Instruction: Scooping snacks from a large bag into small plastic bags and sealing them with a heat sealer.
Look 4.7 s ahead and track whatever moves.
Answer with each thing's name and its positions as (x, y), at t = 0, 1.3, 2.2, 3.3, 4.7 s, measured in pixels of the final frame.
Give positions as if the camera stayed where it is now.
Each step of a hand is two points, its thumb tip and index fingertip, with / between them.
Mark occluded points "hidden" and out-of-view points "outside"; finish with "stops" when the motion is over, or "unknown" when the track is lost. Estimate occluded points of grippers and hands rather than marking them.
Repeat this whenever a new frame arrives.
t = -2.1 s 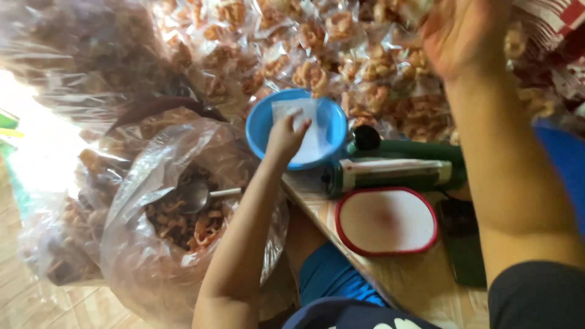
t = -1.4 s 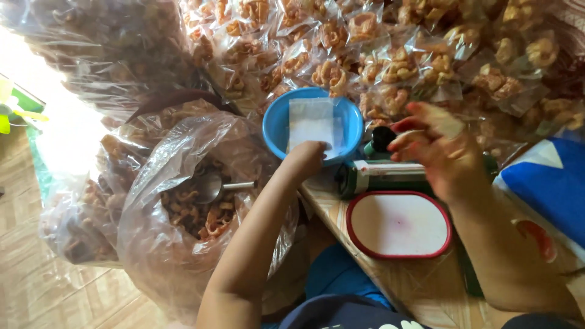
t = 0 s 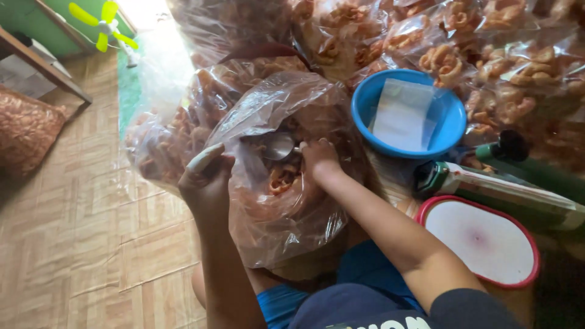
metal scoop: (282, 146) (282, 169) hidden (312, 138) (302, 140)
small clear snack bag: (245, 166) (234, 171) (224, 175) (272, 161) (281, 163)
left hand: (234, 161)/(220, 148) (225, 180)/(219, 164) (208, 173)/(206, 163) (277, 146)/(263, 117) (273, 143)/(270, 126)
right hand: (305, 154)/(304, 150) (302, 159)/(296, 156) (268, 193)/(266, 187) (343, 152)/(342, 143) (326, 129)/(323, 131)

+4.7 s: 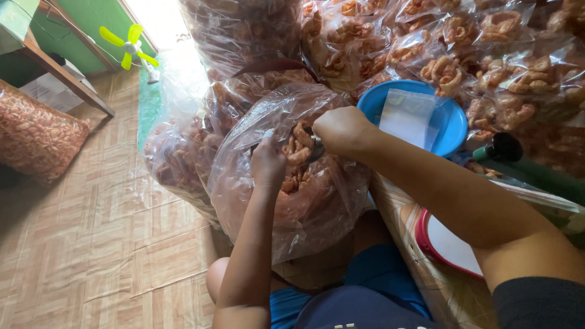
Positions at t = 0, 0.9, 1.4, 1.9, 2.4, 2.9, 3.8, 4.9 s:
metal scoop: (306, 147) (311, 137) (292, 157) (301, 168) (301, 168) (301, 168) (301, 168) (273, 172)
small clear snack bag: (287, 169) (280, 166) (268, 162) (352, 137) (547, 200) (544, 213) (508, 215) (207, 188)
left hand: (280, 150)/(277, 134) (270, 155)/(267, 133) (256, 146)/(249, 117) (341, 111)/(349, 68) (507, 227)/(511, 164) (574, 261)/(559, 173) (500, 207)/(499, 196) (219, 197)/(196, 171)
right hand: (330, 136)/(327, 138) (344, 137)/(344, 134) (313, 172)/(311, 162) (355, 168)/(383, 93) (540, 199)/outside (527, 250)/(541, 222) (531, 202)/(536, 193) (282, 172)/(279, 168)

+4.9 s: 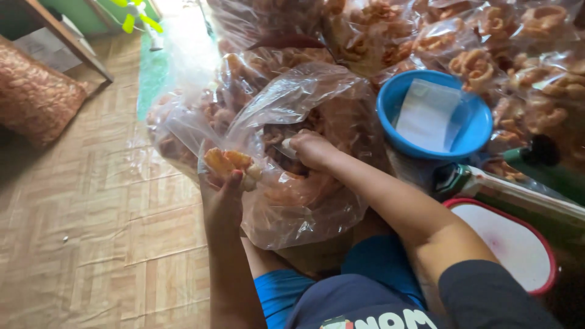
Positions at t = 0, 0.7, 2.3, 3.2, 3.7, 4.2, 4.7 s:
metal scoop: (285, 154) (274, 141) (303, 149) stops
small clear snack bag: (227, 163) (231, 157) (410, 134) (574, 224) (577, 231) (561, 233) (493, 189)
left hand: (240, 173)/(215, 144) (257, 176)/(224, 146) (441, 178)/(403, 111) outside outside (551, 215)/(577, 180) (448, 150)/(444, 127)
right hand: (296, 155)/(294, 150) (279, 143)/(287, 142) outside (571, 234)/outside outside outside (504, 144)/(482, 131)

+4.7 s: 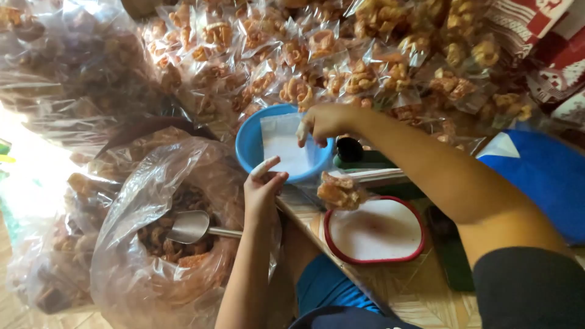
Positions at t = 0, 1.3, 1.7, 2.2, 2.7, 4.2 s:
small clear snack bag: (338, 186) (386, 199) (385, 195) (382, 193) (381, 196) hidden
green heat sealer: (379, 170) (389, 174) (390, 165) (390, 163) (393, 166) (383, 171)
left hand: (288, 176)/(277, 159) (368, 146)/(355, 137) (377, 129)/(355, 124) (369, 122)/(352, 121) (375, 116)/(358, 122) (279, 181)/(288, 161)
right hand: (323, 151)/(305, 148) (380, 149)/(380, 147) (417, 151)/(423, 146) (383, 204)/(382, 175) (376, 212)/(378, 178) unknown

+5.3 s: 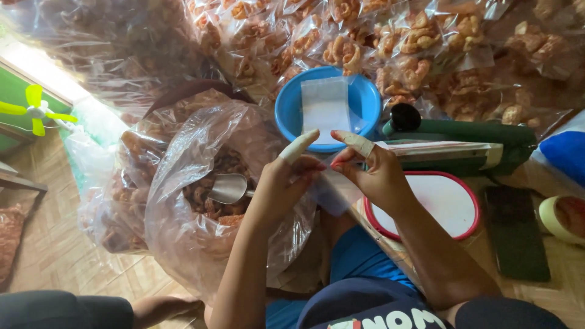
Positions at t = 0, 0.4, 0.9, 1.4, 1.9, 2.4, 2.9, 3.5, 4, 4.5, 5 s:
metal scoop: (230, 188) (230, 188) (230, 188) (231, 192) (224, 180) (224, 159) (235, 177) (233, 192) (231, 187) (229, 182) (239, 163)
small clear snack bag: (333, 187) (320, 178) (324, 189) (205, 193) (184, 203) (181, 209) (174, 213) (164, 219) (160, 222) (163, 218) (220, 203)
left hand: (313, 178)/(316, 131) (318, 183)/(313, 151) (328, 195)/(329, 182) (186, 218)/(187, 194) (173, 216)/(156, 207) (177, 230)/(163, 206) (168, 236)/(152, 212) (155, 236)/(138, 212) (149, 240)/(133, 215) (170, 221)/(155, 201) (219, 189)/(217, 181)
right hand: (331, 171)/(332, 139) (326, 173)/(328, 133) (325, 178)/(321, 150) (267, 199)/(270, 190) (244, 184)/(245, 183) (234, 158)/(234, 158) (240, 170)/(237, 169) (236, 199)/(232, 193) (212, 223)/(212, 218) (252, 182)/(248, 172) (265, 166)/(262, 153)

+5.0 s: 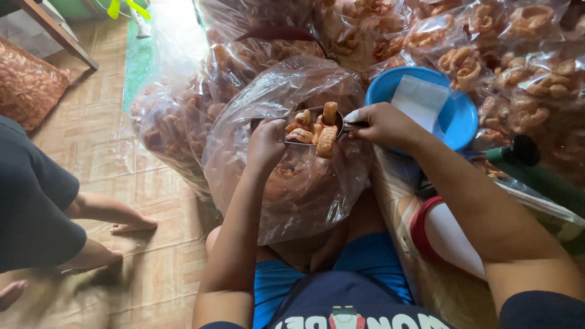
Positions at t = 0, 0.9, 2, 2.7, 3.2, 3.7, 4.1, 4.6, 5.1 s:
metal scoop: (314, 126) (300, 130) stops
small clear snack bag: (279, 154) (289, 153) (326, 146) (537, 203) (555, 225) (540, 229) (507, 203) (466, 190) (492, 228)
green heat sealer: (530, 187) (530, 187) (530, 187) (530, 187) (530, 187) (530, 187) (530, 187) (530, 187) (525, 200)
left hand: (285, 141)/(287, 132) (282, 147)/(281, 126) (321, 127)/(328, 116) (517, 237)/(541, 184) (548, 224)/(561, 183) (571, 213)/outside (478, 165)/(481, 145) (448, 155)/(452, 136) (458, 157)/(467, 161)
right hand: (349, 140)/(350, 127) (320, 116)/(322, 113) (336, 165)/(341, 107) (581, 250)/outside outside (544, 221)/(582, 205) (553, 185)/outside (494, 153)/(482, 135) (522, 182)/(508, 163)

